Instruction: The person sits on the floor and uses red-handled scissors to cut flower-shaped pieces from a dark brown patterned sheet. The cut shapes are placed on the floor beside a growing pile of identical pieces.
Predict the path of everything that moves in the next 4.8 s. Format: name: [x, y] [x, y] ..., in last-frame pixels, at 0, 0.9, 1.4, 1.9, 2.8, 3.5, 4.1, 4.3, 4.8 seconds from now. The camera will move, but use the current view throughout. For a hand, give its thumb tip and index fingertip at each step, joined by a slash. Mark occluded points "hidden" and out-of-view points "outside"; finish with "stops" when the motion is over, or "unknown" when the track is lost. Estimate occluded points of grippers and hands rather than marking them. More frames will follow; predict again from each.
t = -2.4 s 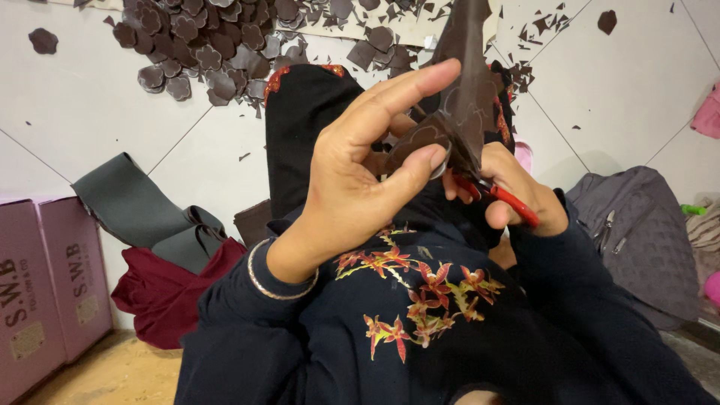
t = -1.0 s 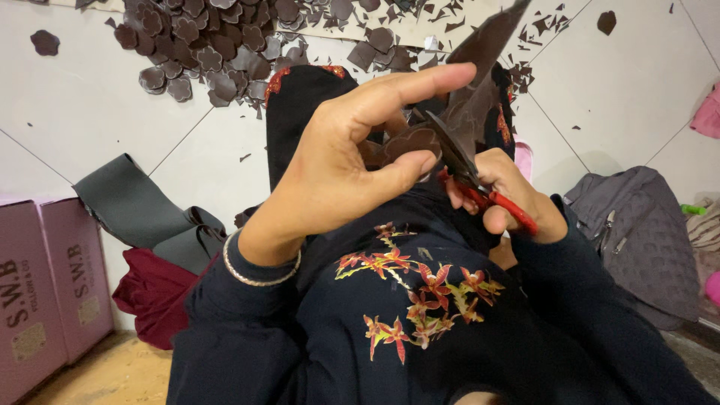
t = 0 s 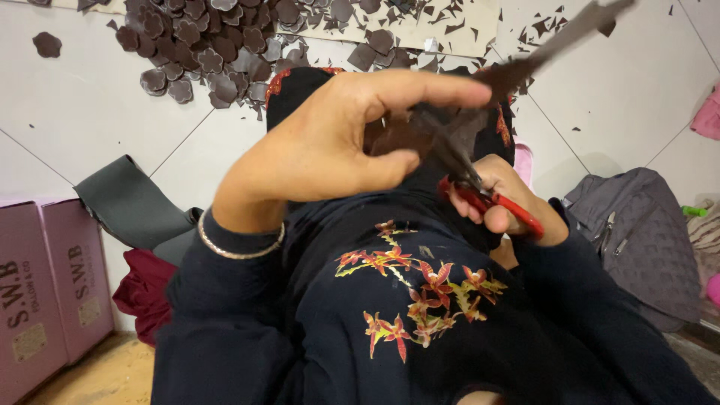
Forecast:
red-handled scissors: [472, 182] [466, 177] [474, 184] [488, 150] [512, 76] [431, 140] [433, 141] stops
dark brown flower-patterned sheet: [501, 81] [484, 51] [487, 58] [385, 69] [263, 82] stops
brown flower-shaped cutout: [396, 139] [410, 133] [408, 133] [393, 82] [427, 107] [396, 81] [406, 89] [405, 92] [407, 95]
left hand: [402, 159]/[464, 95] [434, 146]/[442, 17] [429, 151]/[438, 4] [415, 90]/[403, 12] [425, 110]/[429, 78] [399, 93]/[386, 63] [406, 103]/[389, 79] stops
right hand: [505, 222]/[473, 211] [502, 230]/[445, 199] [491, 219]/[466, 208] [514, 199]/[468, 182] [458, 99]/[458, 105] [426, 175]/[403, 144] [438, 178]/[406, 150] [446, 178]/[414, 167] [451, 168]/[425, 176]

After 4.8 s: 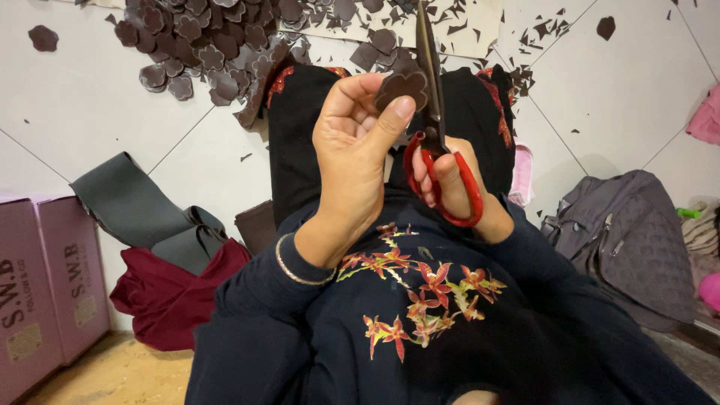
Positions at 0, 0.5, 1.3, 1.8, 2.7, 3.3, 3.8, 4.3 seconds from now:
red-handled scissors: [435, 141] [465, 116] [451, 111] [541, 110] [431, 175] [445, 173] [448, 171] [452, 169]
dark brown flower-patterned sheet: [259, 83] [242, 30] [385, 69] [451, 72] [351, 22] [409, 47] [417, 48] [424, 48]
left hand: [405, 101]/[385, 80] [241, 29]/[225, 16] [382, 126]/[398, 112] [411, 149]/[411, 99] [374, 95]/[362, 67] [425, 130]/[421, 123] [427, 134]/[419, 127] [421, 138]/[417, 104]
right hand: [448, 167]/[422, 175] [464, 129]/[430, 145] [439, 132]/[414, 125] [460, 134]/[459, 123] [433, 216]/[410, 175] [455, 218]/[417, 176] [470, 217]/[425, 176] [480, 215]/[446, 197]

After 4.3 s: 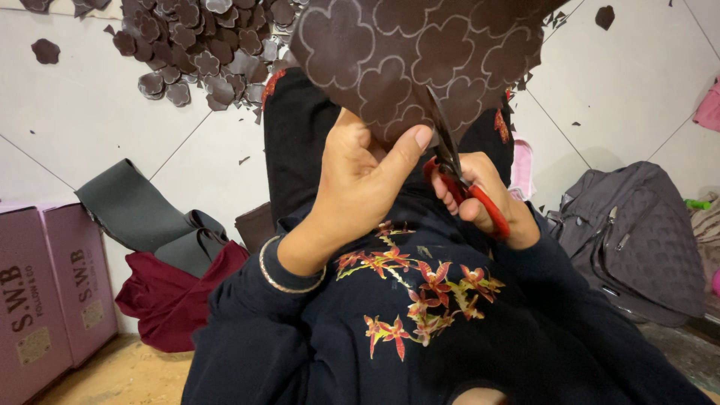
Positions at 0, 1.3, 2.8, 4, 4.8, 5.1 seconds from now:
red-handled scissors: [452, 169] [445, 160] [448, 171] [471, 184] stops
dark brown flower-patterned sheet: [416, 54] [422, 54] [435, 68] [479, 86] [485, 89] [485, 93]
brown flower-shaped cutout: hidden hidden [387, 137] [407, 171] stops
left hand: [418, 140]/[413, 107] [415, 121]/[370, 71] [398, 118]/[388, 42] [417, 169]/[448, 88] [417, 170]/[461, 81] [422, 170]/[463, 84]
right hand: [480, 214]/[448, 197] [461, 208]/[439, 196] [468, 214]/[434, 187] [504, 222]/[461, 204] [512, 215]/[461, 206] [514, 216]/[469, 205]

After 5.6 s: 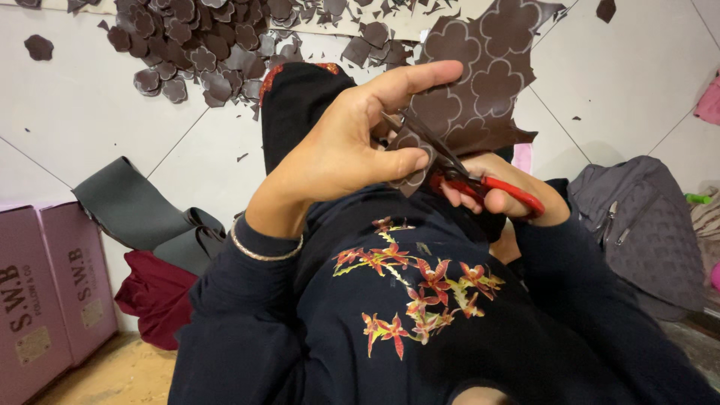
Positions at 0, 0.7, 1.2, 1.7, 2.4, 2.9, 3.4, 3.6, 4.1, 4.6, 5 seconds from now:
red-handled scissors: [464, 175] [461, 179] [461, 176] [457, 152] [466, 128] [458, 127] [444, 153] stops
dark brown flower-patterned sheet: [478, 81] [478, 84] [477, 83] [434, 73] [306, 100] stops
brown flower-shaped cutout: [409, 161] [407, 164] [400, 167] [376, 141] [413, 143] [404, 112] [395, 113] stops
left hand: [412, 160]/[447, 75] [418, 163]/[455, 75] [412, 166]/[455, 77] [384, 138]/[406, 56] [429, 136]/[422, 105] [408, 115]/[401, 103] [403, 120]/[402, 103] [403, 120]/[402, 105] [399, 123]/[397, 107] stops
right hand: [508, 200]/[460, 204] [493, 206]/[462, 205] [496, 200]/[470, 206] [502, 188]/[451, 189] [424, 156]/[428, 142] [426, 160]/[424, 130] [438, 185]/[411, 134] [442, 193]/[407, 143] [446, 192]/[405, 146] [450, 191]/[410, 163] [461, 190]/[426, 175]

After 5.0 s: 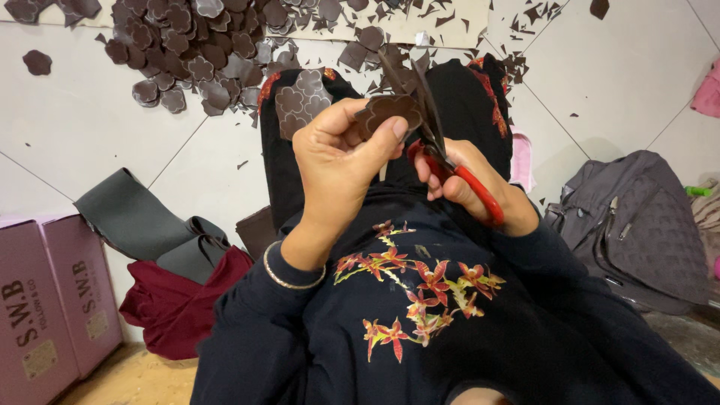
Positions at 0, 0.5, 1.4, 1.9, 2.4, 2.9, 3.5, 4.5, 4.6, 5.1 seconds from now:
red-handled scissors: [441, 158] [441, 154] [443, 150] [441, 150] [445, 157] [449, 151] [447, 158] [442, 163] [442, 163] [455, 155]
left hand: [396, 124]/[393, 107] [395, 122]/[392, 106] [392, 125]/[388, 104] [395, 130]/[395, 121] [395, 133]/[395, 126] [389, 132]/[384, 120] [400, 135]/[396, 131] [405, 127]/[398, 139] [404, 128]/[395, 138] [401, 133]/[398, 130]
right hand: [459, 190]/[425, 176] [458, 184]/[442, 182] [446, 187]/[414, 158] [448, 189]/[416, 164] [461, 193]/[436, 179] [459, 194]/[417, 155] [459, 199]/[419, 169] [462, 195]/[432, 186] [462, 195]/[434, 187] [474, 194]/[423, 158]

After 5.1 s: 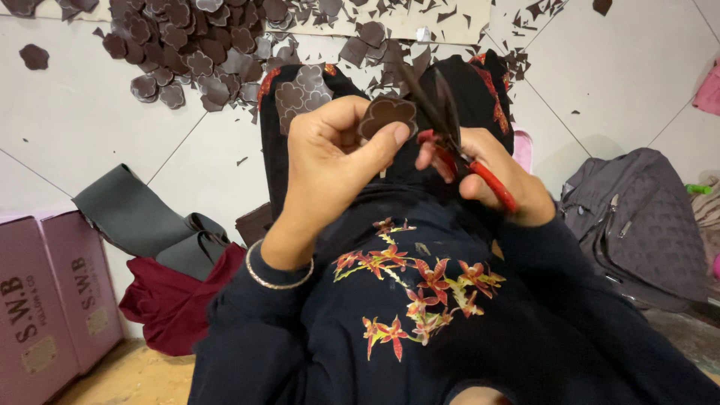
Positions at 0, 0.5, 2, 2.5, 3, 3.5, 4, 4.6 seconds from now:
brown flower-shaped cutout: [388, 119] [390, 121] [394, 134] [387, 122] [394, 123] [395, 118] [397, 105] [398, 109]
left hand: [401, 130]/[398, 126] [395, 121]/[392, 115] [398, 136]/[390, 142] [396, 123]/[383, 109] [403, 127]/[397, 119] [403, 125]/[398, 111] stops
right hand: [474, 191]/[424, 155] [460, 199]/[424, 162] [475, 199]/[447, 181] [466, 195]/[420, 155] [465, 198]/[423, 156] [468, 186]/[446, 167] [468, 186]/[430, 161] [471, 187]/[444, 173]

